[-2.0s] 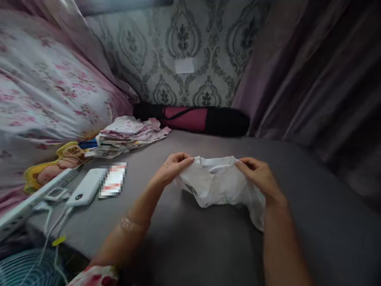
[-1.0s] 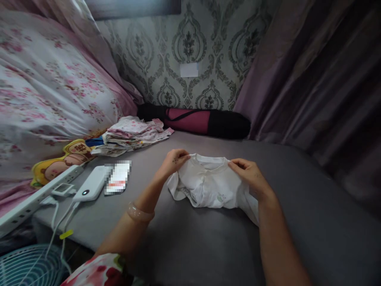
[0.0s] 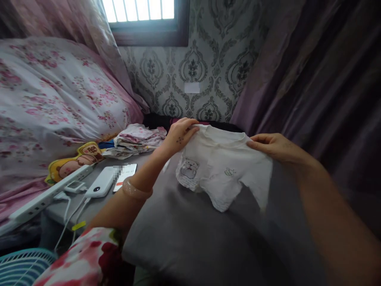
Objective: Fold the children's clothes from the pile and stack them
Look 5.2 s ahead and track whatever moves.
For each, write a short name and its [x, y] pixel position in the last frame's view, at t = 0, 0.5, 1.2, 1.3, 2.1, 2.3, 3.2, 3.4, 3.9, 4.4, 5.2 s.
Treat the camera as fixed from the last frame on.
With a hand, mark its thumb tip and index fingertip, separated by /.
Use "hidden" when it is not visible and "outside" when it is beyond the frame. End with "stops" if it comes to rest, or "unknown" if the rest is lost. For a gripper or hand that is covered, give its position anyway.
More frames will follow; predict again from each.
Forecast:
white baby shirt with bear print: [219, 165] [224, 164] [230, 152] [228, 158] [228, 156] [225, 156] [225, 152] [228, 163] [210, 211] [207, 210] [209, 188]
left hand: [199, 129]/[200, 127] [202, 126]/[199, 130] [208, 124]/[206, 128] [209, 128]/[206, 130] [214, 127]/[211, 129] [213, 126]/[210, 128] [201, 126]/[202, 123] [195, 131]/[200, 125] [197, 163]/[194, 168] [196, 166]/[195, 169] [200, 155]/[199, 157]
right hand: [247, 141]/[245, 144] [253, 139]/[252, 139] [254, 139]/[253, 141] [254, 139]/[251, 140] [256, 137]/[250, 137] [255, 132]/[252, 133] [260, 131]/[257, 130] [276, 142]/[271, 138] [232, 169]/[232, 175] [225, 175]/[225, 178] [224, 161]/[224, 164]

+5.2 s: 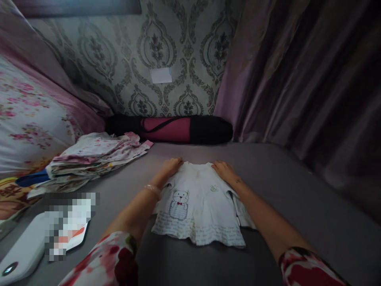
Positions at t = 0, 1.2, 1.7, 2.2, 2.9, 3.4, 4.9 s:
left hand: [183, 162]/[182, 164] [187, 161]/[185, 163] [181, 159]/[182, 157] [216, 176]/[221, 173] [224, 177]/[223, 171] [228, 182]/[224, 172] [229, 185]/[226, 170]
right hand: [213, 165]/[213, 167] [209, 163]/[210, 162] [219, 160]/[216, 159] [246, 210]/[249, 203] [261, 194]/[252, 185] [274, 194]/[271, 196] [227, 176]/[227, 172]

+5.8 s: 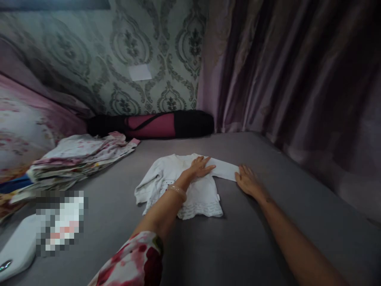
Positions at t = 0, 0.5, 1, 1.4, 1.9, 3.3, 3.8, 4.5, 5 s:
left hand: [214, 167]/[209, 158] [143, 172]/[140, 172] [144, 187]/[138, 189] [138, 184]/[138, 184] [117, 183]/[121, 180] [114, 174]/[117, 174] [159, 164]/[159, 160] [137, 170]/[133, 165] [135, 170]/[133, 166]
right hand: [237, 173]/[240, 166] [201, 164]/[203, 157] [185, 159]/[189, 153] [165, 163]/[170, 156] [165, 164]/[170, 156] [156, 166]/[159, 158] [160, 165]/[159, 158] [156, 166]/[160, 158] [174, 156]/[173, 152]

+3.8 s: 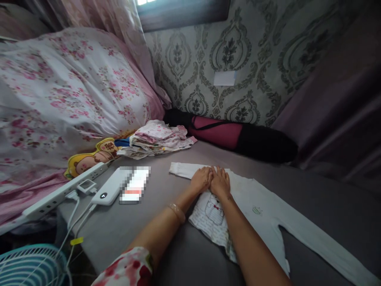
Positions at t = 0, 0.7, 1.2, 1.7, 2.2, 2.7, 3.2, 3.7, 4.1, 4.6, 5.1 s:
white baby shirt with bear print: [238, 211] [237, 211] [232, 210] [239, 214] [241, 217] [237, 214] [240, 218] [240, 215] [241, 214] [241, 217] [237, 212]
left hand: [213, 174]/[212, 169] [191, 169]/[187, 162] [191, 169]/[189, 164] [199, 209]/[187, 215] [204, 212]/[196, 210] [192, 215]/[192, 205] [229, 263]/[233, 251] [232, 259]/[230, 253] [234, 262]/[235, 260] [238, 226]/[241, 226] [256, 198]/[261, 198]
right hand: [212, 175]/[213, 167] [208, 174]/[213, 167] [236, 175]/[234, 169] [286, 265]/outside [288, 279]/outside outside/[288, 285] [240, 274]/[235, 260] [253, 242]/[248, 247] [250, 246]/[245, 250] [251, 258]/[242, 259] [247, 225]/[243, 207]

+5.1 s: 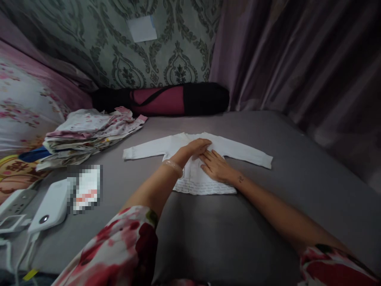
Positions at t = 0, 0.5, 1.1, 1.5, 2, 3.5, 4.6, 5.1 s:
white baby shirt with bear print: [196, 162] [194, 163] [196, 163] [193, 162] [190, 164] [193, 164] [192, 164] [189, 164]
left hand: [208, 146]/[212, 144] [211, 154]/[211, 145] [217, 149]/[219, 146] [217, 152]/[219, 146] [166, 155]/[165, 157] [156, 151]/[161, 149] [152, 156]/[160, 149] [153, 154]/[161, 150]
right hand: [202, 167]/[198, 156] [199, 201]/[190, 185] [209, 173]/[203, 161] [207, 199]/[197, 183] [185, 174]/[176, 170] [159, 174]/[163, 159] [169, 161]/[175, 150] [145, 191]/[151, 173]

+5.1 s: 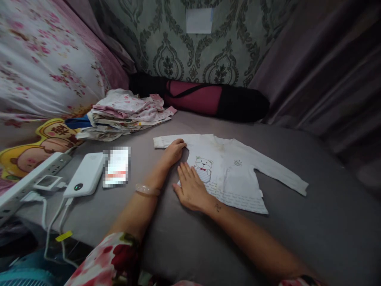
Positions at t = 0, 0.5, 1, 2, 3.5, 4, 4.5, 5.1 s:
left hand: [181, 148]/[189, 146] [182, 149]/[188, 146] [202, 157]/[206, 151] [211, 169]/[212, 162] [208, 182]/[211, 173] [203, 172]/[201, 168] [209, 136]/[212, 133] [209, 136]/[211, 135]
right hand: [174, 184]/[179, 167] [164, 202]/[165, 182] [203, 170]/[205, 158] [227, 173]/[221, 162] [226, 216]/[210, 202] [229, 200]/[221, 190] [241, 139]/[237, 140] [237, 142]/[236, 141]

